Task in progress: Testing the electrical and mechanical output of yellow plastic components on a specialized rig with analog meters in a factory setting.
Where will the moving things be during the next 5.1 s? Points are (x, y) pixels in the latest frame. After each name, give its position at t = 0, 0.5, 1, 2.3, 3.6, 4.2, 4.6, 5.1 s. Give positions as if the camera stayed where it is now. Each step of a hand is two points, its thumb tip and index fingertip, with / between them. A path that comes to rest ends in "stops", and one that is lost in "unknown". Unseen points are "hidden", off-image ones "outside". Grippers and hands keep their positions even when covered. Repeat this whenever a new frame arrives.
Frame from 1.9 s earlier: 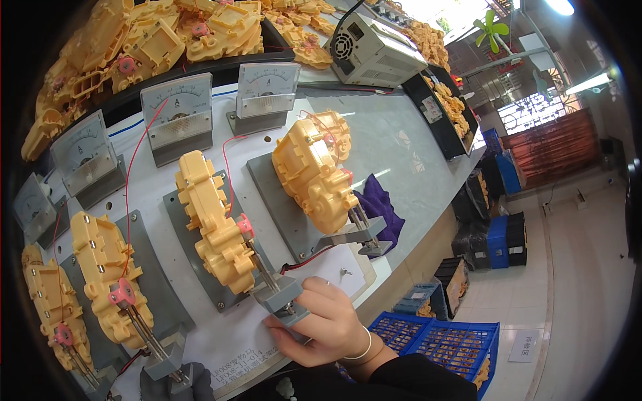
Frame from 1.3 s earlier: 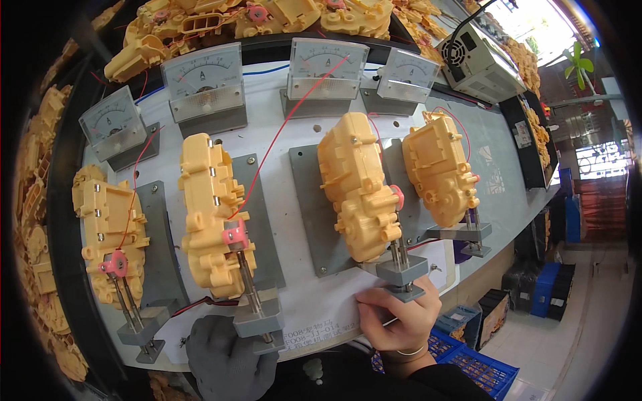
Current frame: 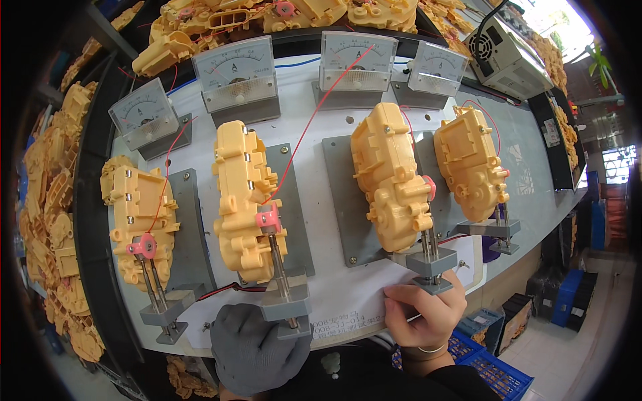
left hand: (292, 328)/(292, 324) (291, 330)/(291, 326) (294, 330)/(291, 328) (283, 339)/(285, 337) (202, 329)/(194, 320) (210, 330)/(201, 324) (192, 315)/(191, 313) (226, 324)/(208, 327)
right hand: (392, 298)/(396, 295) (392, 303)/(393, 297) (390, 298)/(395, 289) (402, 300)/(408, 293) (460, 267)/(465, 254) (454, 250)/(466, 249) (447, 249)/(461, 252) (456, 250)/(469, 256)

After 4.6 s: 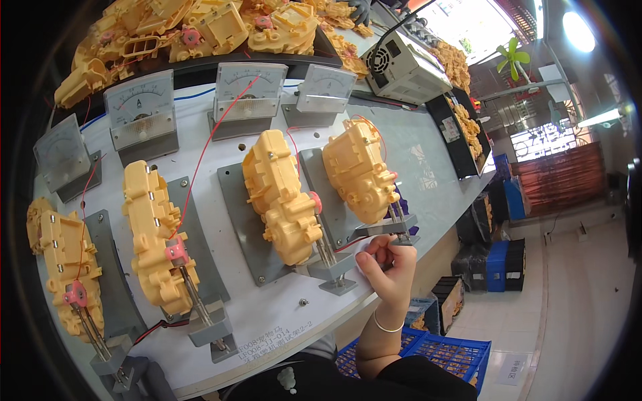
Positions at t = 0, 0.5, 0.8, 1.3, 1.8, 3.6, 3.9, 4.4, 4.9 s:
yellow plastic gearbox: (157, 238) (157, 238) (157, 238) (157, 238) (157, 238) (157, 238) (153, 217) (58, 165) hidden
left hand: (136, 363)/(134, 362) (168, 365)/(153, 372) (173, 369)/(160, 375) (148, 369)/(139, 366) (236, 330)/(221, 336) (98, 364)/(78, 347) (168, 233)/(132, 185) (83, 257)/(71, 169) unknown
right hand: (354, 253)/(369, 253) (364, 252)/(378, 255) (364, 252)/(378, 254) (373, 258)/(374, 256) (301, 292)/(310, 292) (294, 335)/(308, 329) (272, 372)/(267, 334) (233, 347)/(219, 314) (346, 329)/(360, 275)

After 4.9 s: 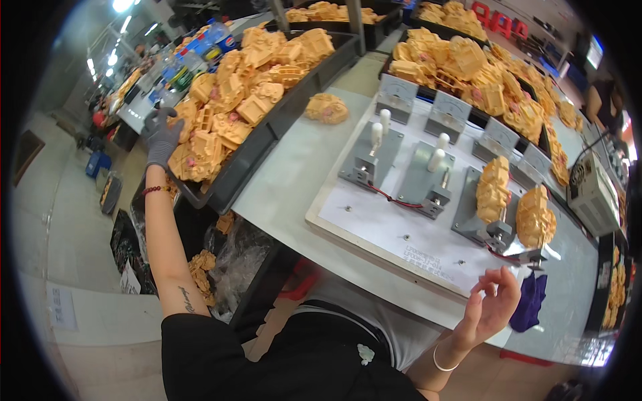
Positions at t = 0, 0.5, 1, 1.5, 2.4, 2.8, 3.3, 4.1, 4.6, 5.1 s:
yellow plastic gearbox: (494, 188) (492, 197) (208, 45) hidden hidden hidden hidden hidden hidden hidden
yellow plastic gearbox: (535, 217) (535, 217) (535, 217) (535, 217) (307, 22) hidden hidden hidden hidden hidden
yellow plastic gearbox: hidden hidden hidden hidden hidden hidden hidden (233, 229) (202, 249) (242, 203)
left hand: (178, 118)/(169, 114) (496, 187)/(519, 204) (203, 36)/(195, 27) (386, 36)/(396, 4) (313, 15)/(302, 14) (289, 15)/(272, 13) (196, 287)/(204, 282) (232, 230)/(226, 230) (193, 258)/(198, 235) (232, 207)/(232, 178)
right hand: (469, 295)/(502, 266) (458, 265)/(489, 243) (461, 271)/(506, 236) (515, 272)/(541, 260) (507, 282)/(530, 274) (507, 286)/(531, 277) (515, 299)/(543, 279) (358, 227)/(403, 172) (347, 203)/(374, 156) (352, 210)/(380, 166)

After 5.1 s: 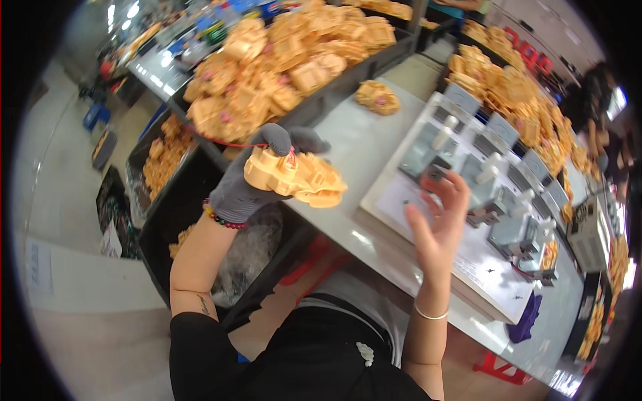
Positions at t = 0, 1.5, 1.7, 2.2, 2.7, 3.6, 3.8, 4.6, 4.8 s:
yellow plastic gearbox: (296, 175) (443, 136) stops
yellow plastic gearbox: hidden hidden hidden hidden hidden hidden hidden (213, 239) (205, 251)
left hand: (287, 178)/(291, 145) (293, 195)/(298, 180) (303, 191)/(305, 176) (305, 186)/(305, 170) (294, 190)/(289, 172) (262, 171)/(247, 164) (261, 176)/(248, 167) (227, 267)/(215, 249) (214, 261)/(210, 257)
right hand: (410, 206)/(442, 169) (439, 239)/(479, 212) (441, 241)/(474, 214) (444, 248)/(461, 235) (443, 241)/(462, 227) (485, 247)/(504, 227) (489, 241)/(510, 227) (485, 241)/(508, 225) (480, 243)/(504, 222)

